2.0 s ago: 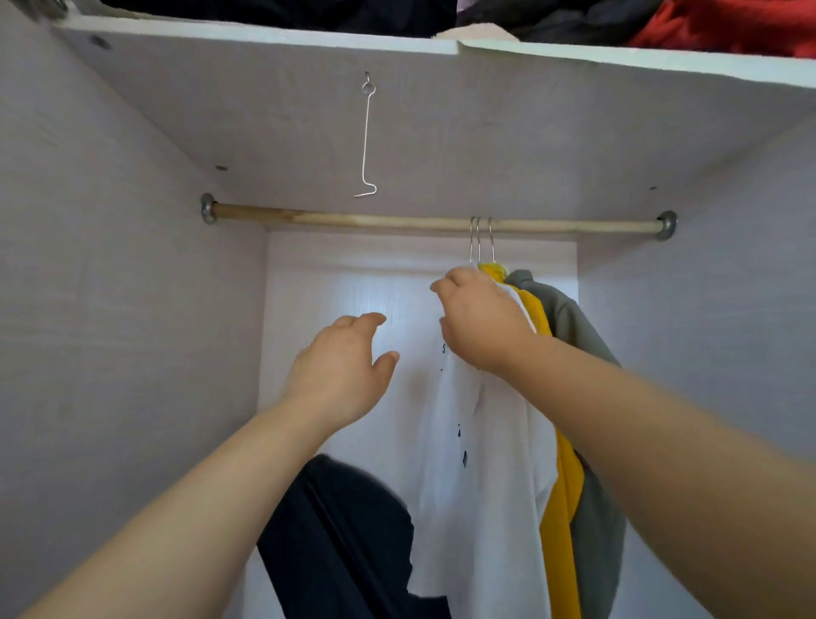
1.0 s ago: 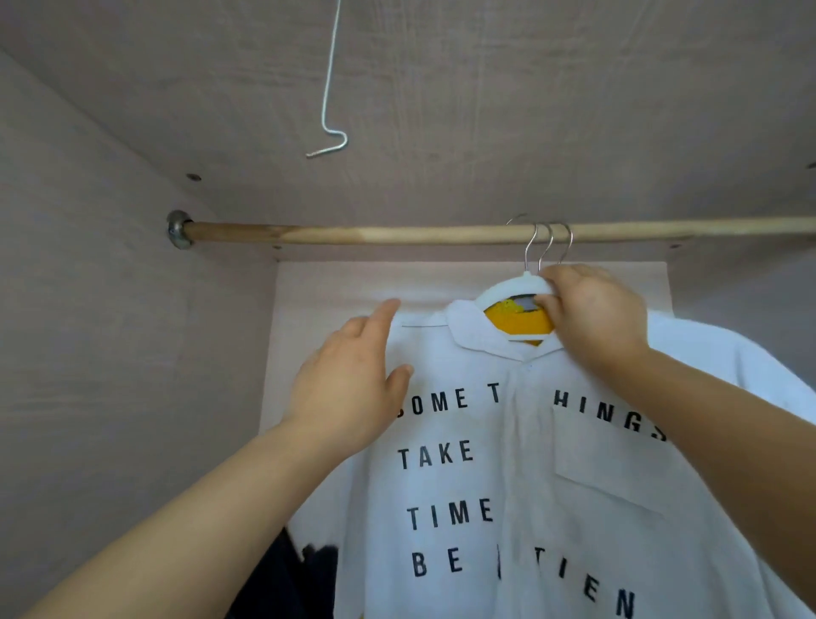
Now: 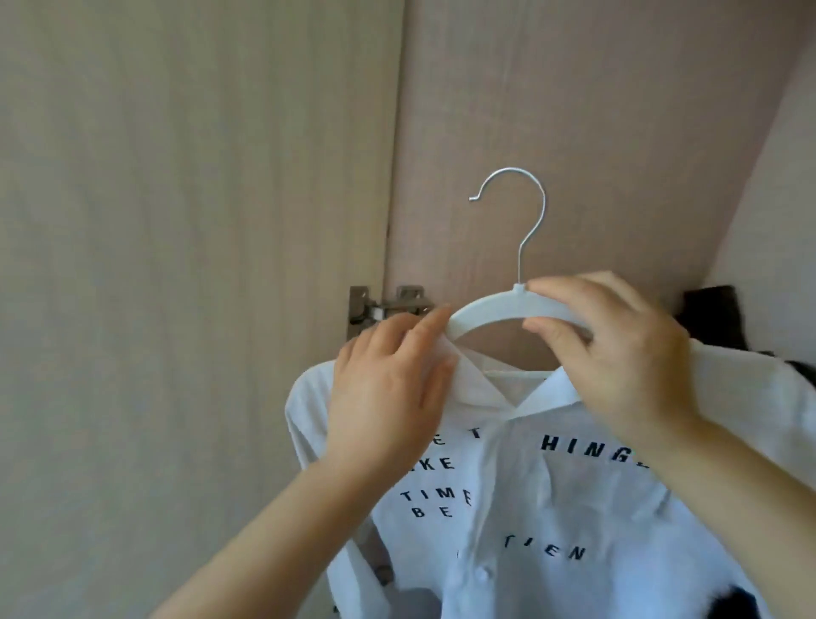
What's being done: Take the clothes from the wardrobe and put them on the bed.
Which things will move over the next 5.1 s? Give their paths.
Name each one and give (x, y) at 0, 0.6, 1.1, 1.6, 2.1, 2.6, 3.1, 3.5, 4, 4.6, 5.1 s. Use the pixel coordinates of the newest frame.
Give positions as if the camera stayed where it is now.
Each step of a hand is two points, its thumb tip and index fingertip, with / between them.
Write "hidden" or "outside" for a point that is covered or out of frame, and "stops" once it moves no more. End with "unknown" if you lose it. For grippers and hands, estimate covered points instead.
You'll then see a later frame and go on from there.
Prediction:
left hand: (442, 358)/(443, 311) outside unknown
right hand: (529, 312)/(531, 284) outside unknown

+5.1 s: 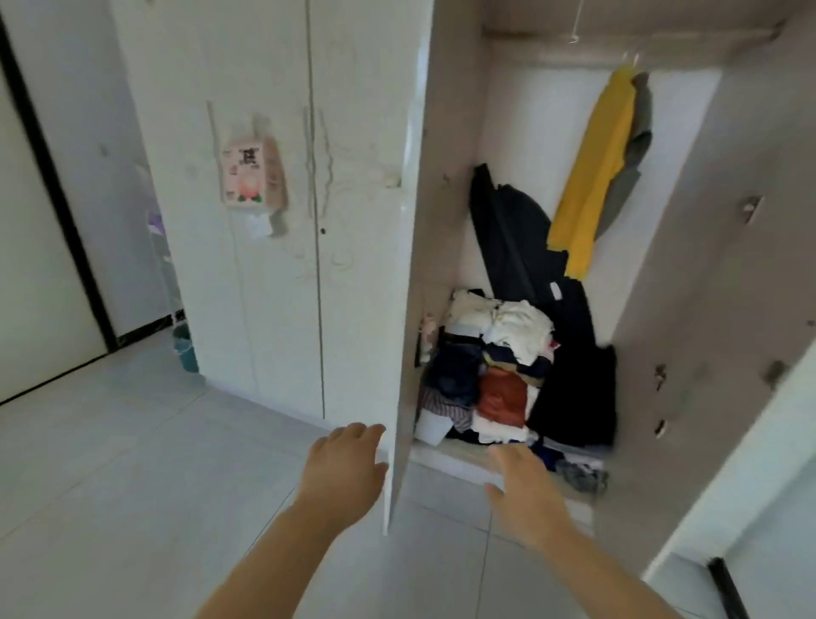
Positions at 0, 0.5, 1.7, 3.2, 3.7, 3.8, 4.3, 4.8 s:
yellow ribbed sweater on a hanger: (593, 172) (593, 172) (593, 172) (598, 146) (563, 140) (553, 148) (490, 218) (475, 292)
left hand: (387, 451)/(386, 414) (563, 295)/(562, 270) (591, 115)/(590, 96) (580, 108)/(579, 91) (558, 91)/(555, 69) (552, 95)/(549, 75) (507, 168)/(493, 157) (504, 243)/(489, 236)
right hand: (482, 471)/(484, 437) (615, 316)/(620, 292) (610, 117)/(612, 99) (636, 88)/(644, 70) (597, 90)/(603, 72) (586, 100)/(590, 83) (524, 163)/(521, 150) (494, 226)/(483, 214)

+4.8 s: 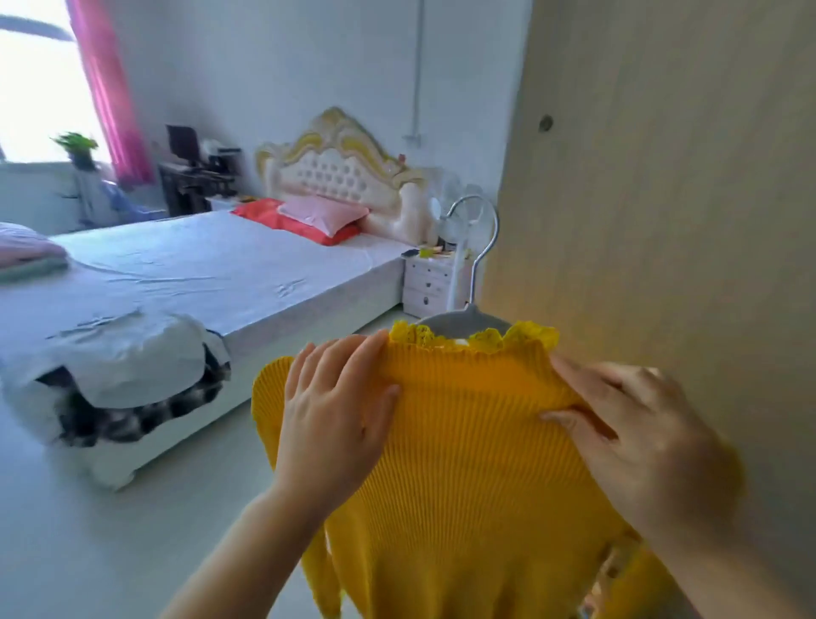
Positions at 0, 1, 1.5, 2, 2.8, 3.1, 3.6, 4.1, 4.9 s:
yellow ribbed sweater on a hanger: (472, 491) (169, 360) (140, 320) (113, 313) (114, 352) (123, 354) stops
left hand: (393, 377)/(381, 331) (74, 287)/(62, 278) (71, 261)/(55, 251) (44, 257)/(31, 249) (42, 274)/(31, 270) (54, 272)/(47, 269) (110, 259)/(117, 254) (202, 271)/(221, 265) (178, 475)/(211, 486)
right hand: (550, 399)/(559, 352) (162, 278)/(166, 260) (142, 248)/(138, 235) (105, 245)/(102, 236) (88, 277)/(86, 271) (100, 278)/(102, 273) (147, 268)/(160, 262) (206, 298)/(228, 291) (110, 561)/(128, 596)

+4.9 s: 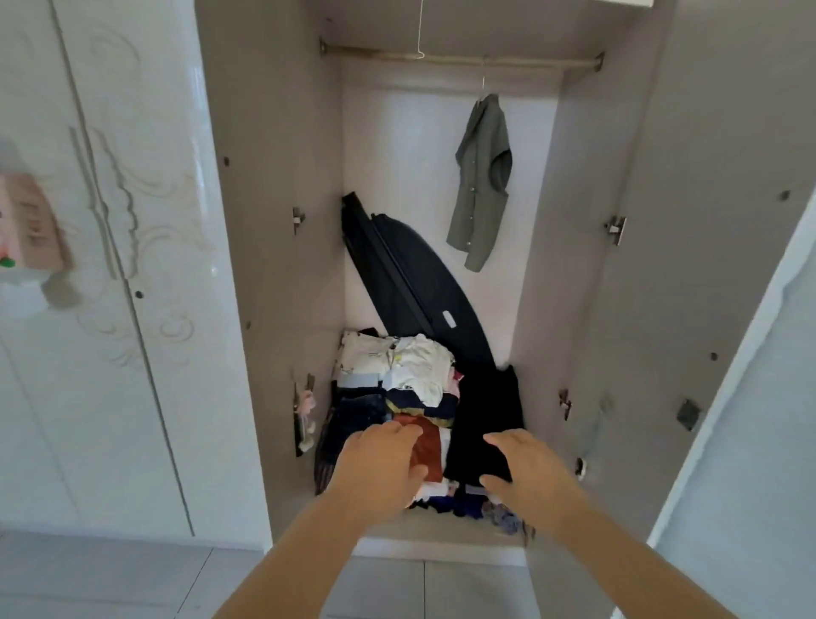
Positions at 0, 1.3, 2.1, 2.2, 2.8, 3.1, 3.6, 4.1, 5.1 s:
olive green buttoned shirt on a hanger: (481, 181) (481, 181) (475, 164) (471, 162) (432, 195) (400, 254) (373, 346) (317, 561) hidden
left hand: (427, 457)/(425, 415) (456, 153)/(454, 135) (459, 128)/(457, 111) (456, 125)/(453, 106) (403, 158)/(391, 144) (369, 211)/(356, 205) (352, 316)/(332, 318) (263, 618)/outside unknown
right hand: (477, 471)/(477, 427) (469, 144)/(469, 124) (493, 97)/(493, 82) (491, 94)/(491, 80) (424, 148)/(420, 138) (383, 196)/(378, 187) (342, 278)/(333, 269) (218, 490)/(187, 481) unknown

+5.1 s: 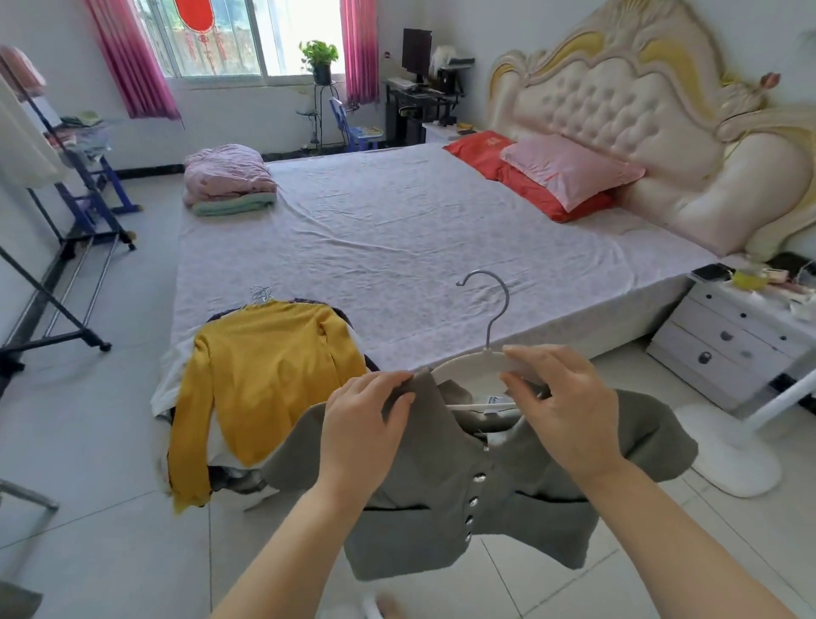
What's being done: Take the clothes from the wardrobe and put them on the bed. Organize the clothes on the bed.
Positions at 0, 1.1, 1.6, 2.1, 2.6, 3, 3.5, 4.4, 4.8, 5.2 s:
yellow ribbed sweater on a hanger: (270, 376) (270, 376) (270, 376) (270, 376) (270, 376) (286, 357) (277, 326) (440, 242) (565, 235) (579, 232)
olive green buttoned shirt on a hanger: (474, 491) (425, 292) (414, 313) stops
left hand: (408, 393)/(409, 373) (390, 234)/(391, 230) (374, 259)/(368, 254) (354, 268)/(349, 264) (277, 293)/(270, 286) (262, 314)/(256, 308) (249, 297)/(235, 285) (414, 223)/(410, 208) (523, 241)/(530, 214) (545, 223)/(551, 203)
right hand: (504, 377)/(509, 350) (428, 224)/(424, 216) (399, 248)/(397, 241) (378, 267)/(374, 264) (303, 288)/(301, 287) (285, 309)/(289, 301) (285, 289)/(281, 274) (458, 223)/(457, 204) (588, 212)/(589, 193) (598, 196)/(598, 187)

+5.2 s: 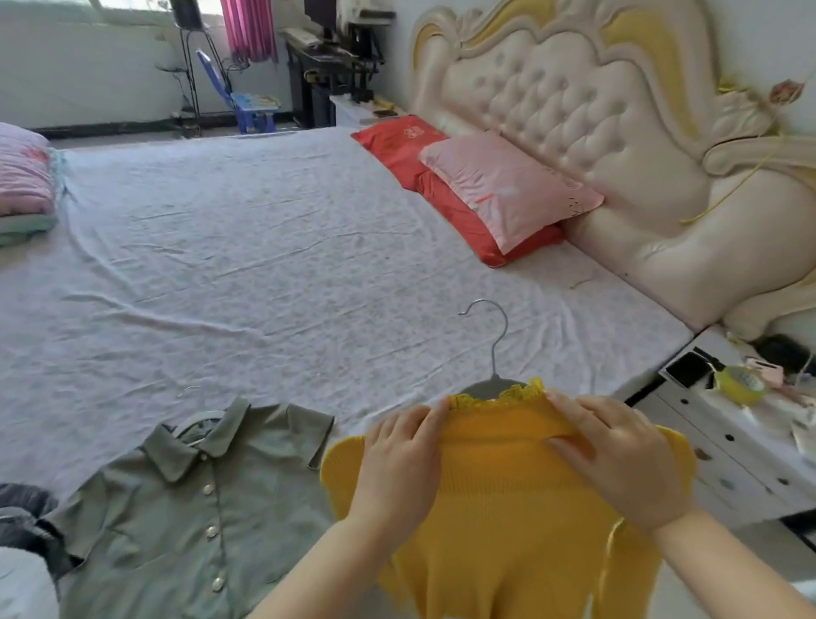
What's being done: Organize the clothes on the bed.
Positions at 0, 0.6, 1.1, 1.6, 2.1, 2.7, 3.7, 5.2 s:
white shirt with black lettering on a hanger: (23, 587) (23, 587) (23, 587) (23, 587) (23, 587) (23, 587) outside outside
yellow ribbed sweater on a hanger: (504, 517) (437, 380) (405, 398) stops
left hand: (428, 460)/(444, 407) (393, 336)/(391, 307) (365, 365)/(357, 344) (329, 368)/(314, 352) (105, 542)/(73, 514) outside outside outside
right hand: (552, 425)/(552, 386) (451, 324)/(447, 304) (402, 352)/(398, 334) (367, 366)/(359, 349) (204, 484)/(191, 450) outside outside outside

